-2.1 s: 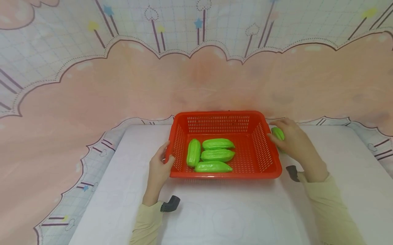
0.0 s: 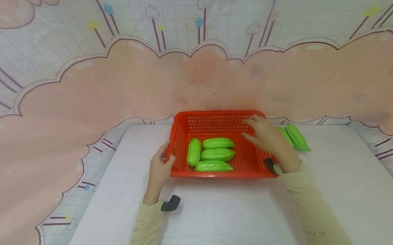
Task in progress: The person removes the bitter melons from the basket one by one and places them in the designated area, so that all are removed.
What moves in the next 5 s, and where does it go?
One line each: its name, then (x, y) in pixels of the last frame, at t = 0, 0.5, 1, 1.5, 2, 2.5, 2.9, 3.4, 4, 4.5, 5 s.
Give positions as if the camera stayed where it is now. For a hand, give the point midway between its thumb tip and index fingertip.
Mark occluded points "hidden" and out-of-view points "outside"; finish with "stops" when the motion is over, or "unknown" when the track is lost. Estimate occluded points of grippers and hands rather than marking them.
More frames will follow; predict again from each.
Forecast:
right hand: (239, 129) (232, 130) (227, 132) (223, 132) (220, 134) (216, 137) (216, 141) (216, 142) (217, 141) (220, 138) (222, 137)

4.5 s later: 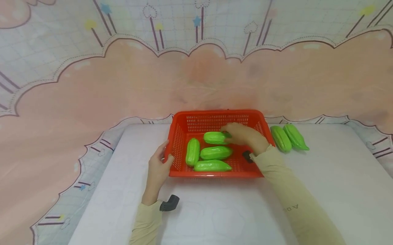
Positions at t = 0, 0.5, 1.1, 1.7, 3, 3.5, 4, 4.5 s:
green bitter melon: (219, 138) (222, 137) (229, 136) (236, 135) (251, 130) (258, 128) (268, 127) (273, 127)
right hand: (218, 138) (221, 137) (228, 136) (236, 135) (252, 133) (259, 131) (267, 130) (273, 130)

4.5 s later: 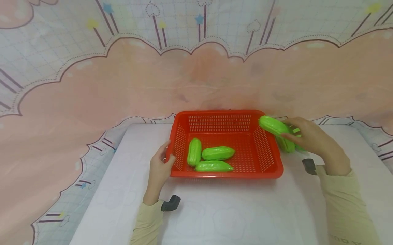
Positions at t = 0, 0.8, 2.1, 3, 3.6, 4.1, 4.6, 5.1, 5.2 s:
green bitter melon: (276, 127) (288, 123) (305, 125) (314, 130) (313, 134) stops
right hand: (276, 130) (287, 130) (305, 130) (314, 135) (316, 139) (313, 139) (312, 138) (310, 134) (309, 133)

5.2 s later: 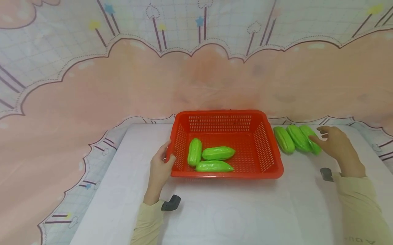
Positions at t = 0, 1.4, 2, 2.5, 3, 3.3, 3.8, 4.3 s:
right hand: (309, 133) (280, 128) (265, 130) (255, 131) (247, 132) (242, 133) (233, 136) (229, 139)

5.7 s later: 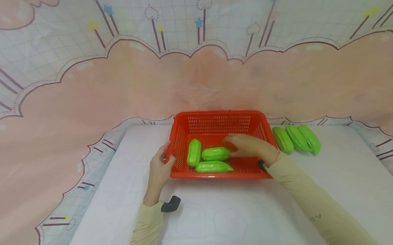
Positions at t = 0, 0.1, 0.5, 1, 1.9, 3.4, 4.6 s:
green bitter melon: (217, 154) (217, 154) (218, 154) (218, 155) (221, 153) (237, 144) (250, 143)
right hand: (221, 150) (221, 150) (218, 151) (217, 153) (221, 153) (238, 145) (251, 145)

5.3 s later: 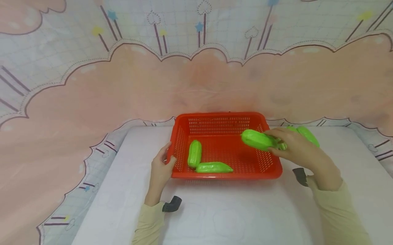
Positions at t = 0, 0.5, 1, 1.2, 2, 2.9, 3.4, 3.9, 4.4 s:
green bitter melon: (260, 141) (266, 141) (275, 142) (278, 143) (288, 149) (294, 161) (294, 167) stops
right hand: (262, 144) (268, 145) (277, 146) (280, 148) (289, 154) (295, 165) (294, 171) stops

